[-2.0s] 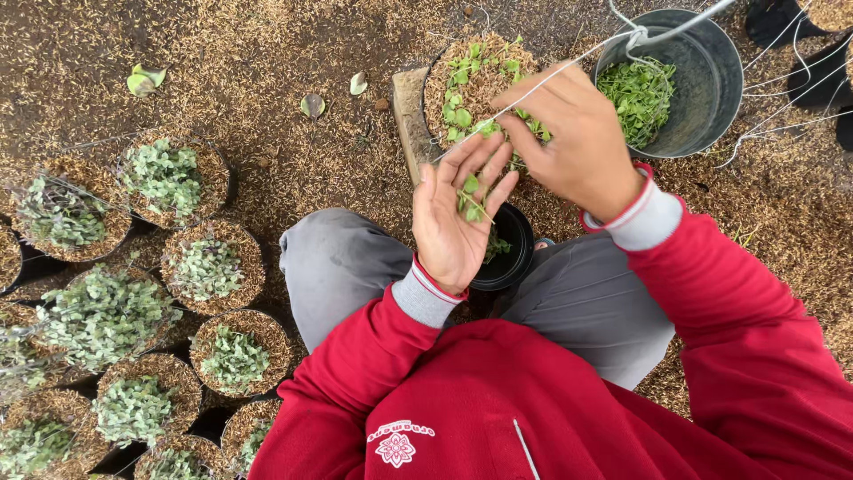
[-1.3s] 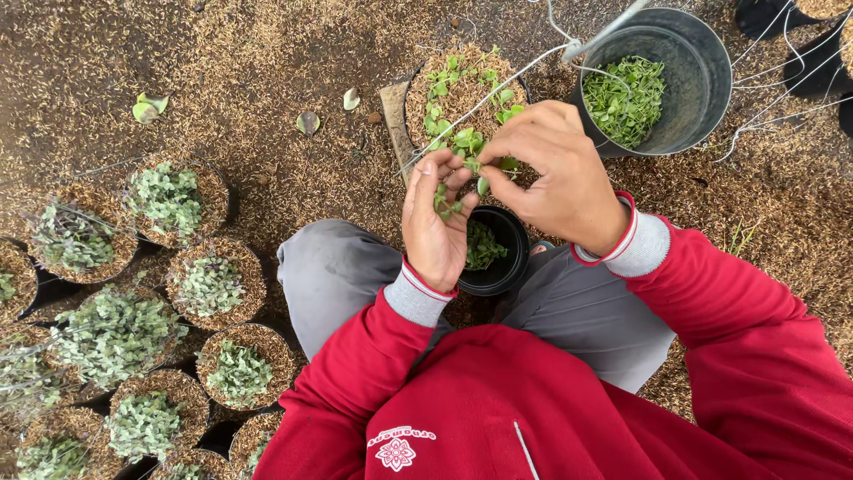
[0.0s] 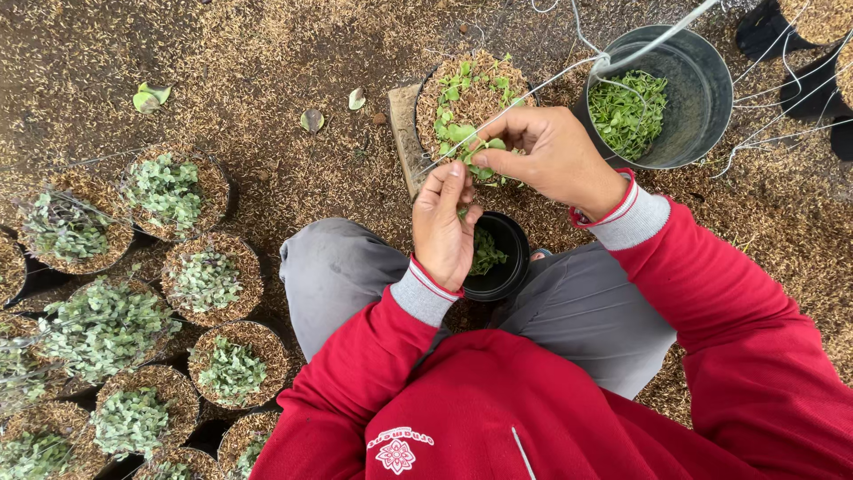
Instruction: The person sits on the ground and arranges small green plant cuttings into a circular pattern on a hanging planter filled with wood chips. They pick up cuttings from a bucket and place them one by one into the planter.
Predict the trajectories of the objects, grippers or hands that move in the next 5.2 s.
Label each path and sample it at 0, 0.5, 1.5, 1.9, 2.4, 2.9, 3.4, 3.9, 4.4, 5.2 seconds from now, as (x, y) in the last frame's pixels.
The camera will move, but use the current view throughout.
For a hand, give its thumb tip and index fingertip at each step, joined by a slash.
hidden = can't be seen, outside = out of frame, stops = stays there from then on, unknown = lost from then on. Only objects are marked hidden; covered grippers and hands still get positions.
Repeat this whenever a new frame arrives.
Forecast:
small green leafy cutting: (482, 156) (478, 100) (468, 123) (468, 123) (468, 123) (468, 123) hidden hidden hidden hidden
small green leafy sprig: hidden hidden (465, 199) (472, 172) (489, 162) (509, 171) (491, 95) hidden hidden hidden
bunch of green cuttings: (485, 252) (485, 252) (485, 252) (485, 252) (485, 252) (485, 252) (485, 252) (485, 252) (485, 252) (461, 267)
left hand: (453, 169)/(461, 170) (487, 191)/(502, 194) (421, 163)/(464, 133) (443, 170)/(469, 141) (483, 178)/(478, 171) (487, 176)/(486, 174) (482, 176)/(479, 160) (491, 182)/(488, 166) (468, 177)/(470, 162) (463, 183)/(470, 175)
right hand: (481, 159)/(477, 146) (465, 106)/(465, 97) (493, 170)/(494, 162) (484, 182)/(486, 175) (500, 148)/(506, 154) (506, 180)/(498, 162) (473, 98)/(474, 91) (458, 102)/(456, 100) (501, 181)/(504, 179) (472, 272)/(469, 264)

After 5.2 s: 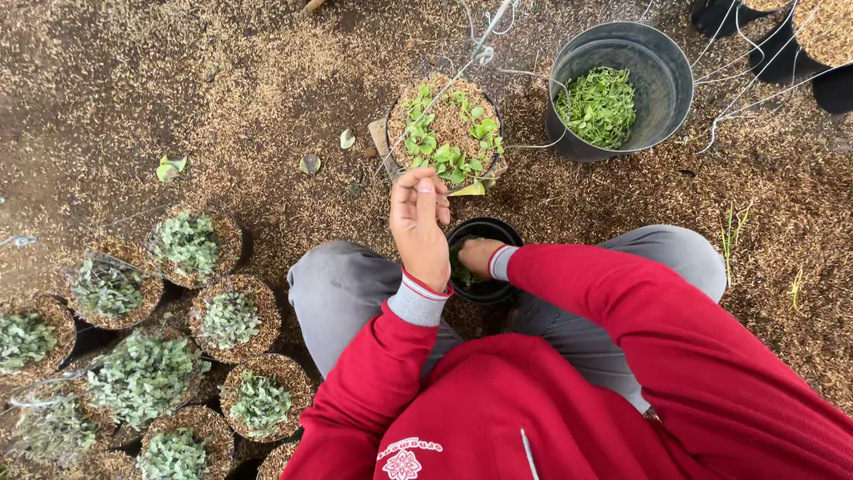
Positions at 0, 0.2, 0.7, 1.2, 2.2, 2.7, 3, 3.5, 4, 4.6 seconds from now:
bunch of green cuttings: (464, 268) (464, 264) (460, 226) (465, 208) (454, 209) (453, 210) (431, 192) (426, 191) (433, 201) (422, 197)
left hand: (425, 183)/(431, 174) (424, 180)/(432, 173) (419, 170)/(472, 152) (421, 169)/(474, 158) (453, 180)/(459, 182) (457, 183)/(456, 188) (452, 175)/(450, 177) (453, 172)/(452, 170) (423, 157)/(433, 155) (414, 157)/(421, 155)
right hand: (475, 271)/(472, 264) (474, 263)/(474, 259) (489, 219)/(474, 210) (478, 195)/(462, 186) (487, 160)/(478, 147) (486, 179)/(472, 164) (495, 142)/(477, 130) (478, 170)/(471, 150) (446, 91)/(445, 89) (435, 89)/(436, 93)

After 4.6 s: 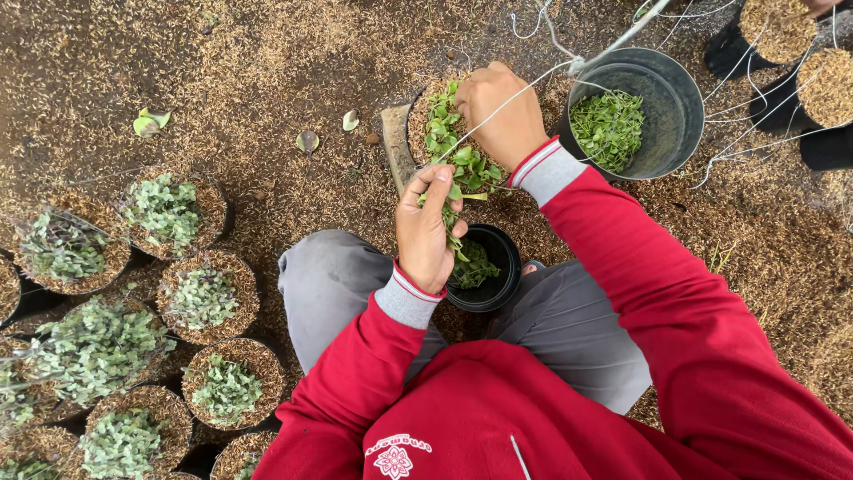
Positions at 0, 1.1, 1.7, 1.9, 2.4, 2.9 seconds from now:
bunch of green cuttings: (450, 220) (443, 202) (455, 206) (459, 213) (463, 208) (466, 204)
left hand: (441, 173)/(448, 172) (413, 174)/(450, 164) (440, 175)/(451, 167) (434, 172)/(449, 165) (434, 172)/(467, 167) (434, 172)/(467, 170)
right hand: (467, 103)/(468, 108) (456, 224)/(460, 210) (472, 212)/(469, 201) (480, 207)/(476, 201) (483, 184)/(484, 186) (491, 172)/(490, 173)

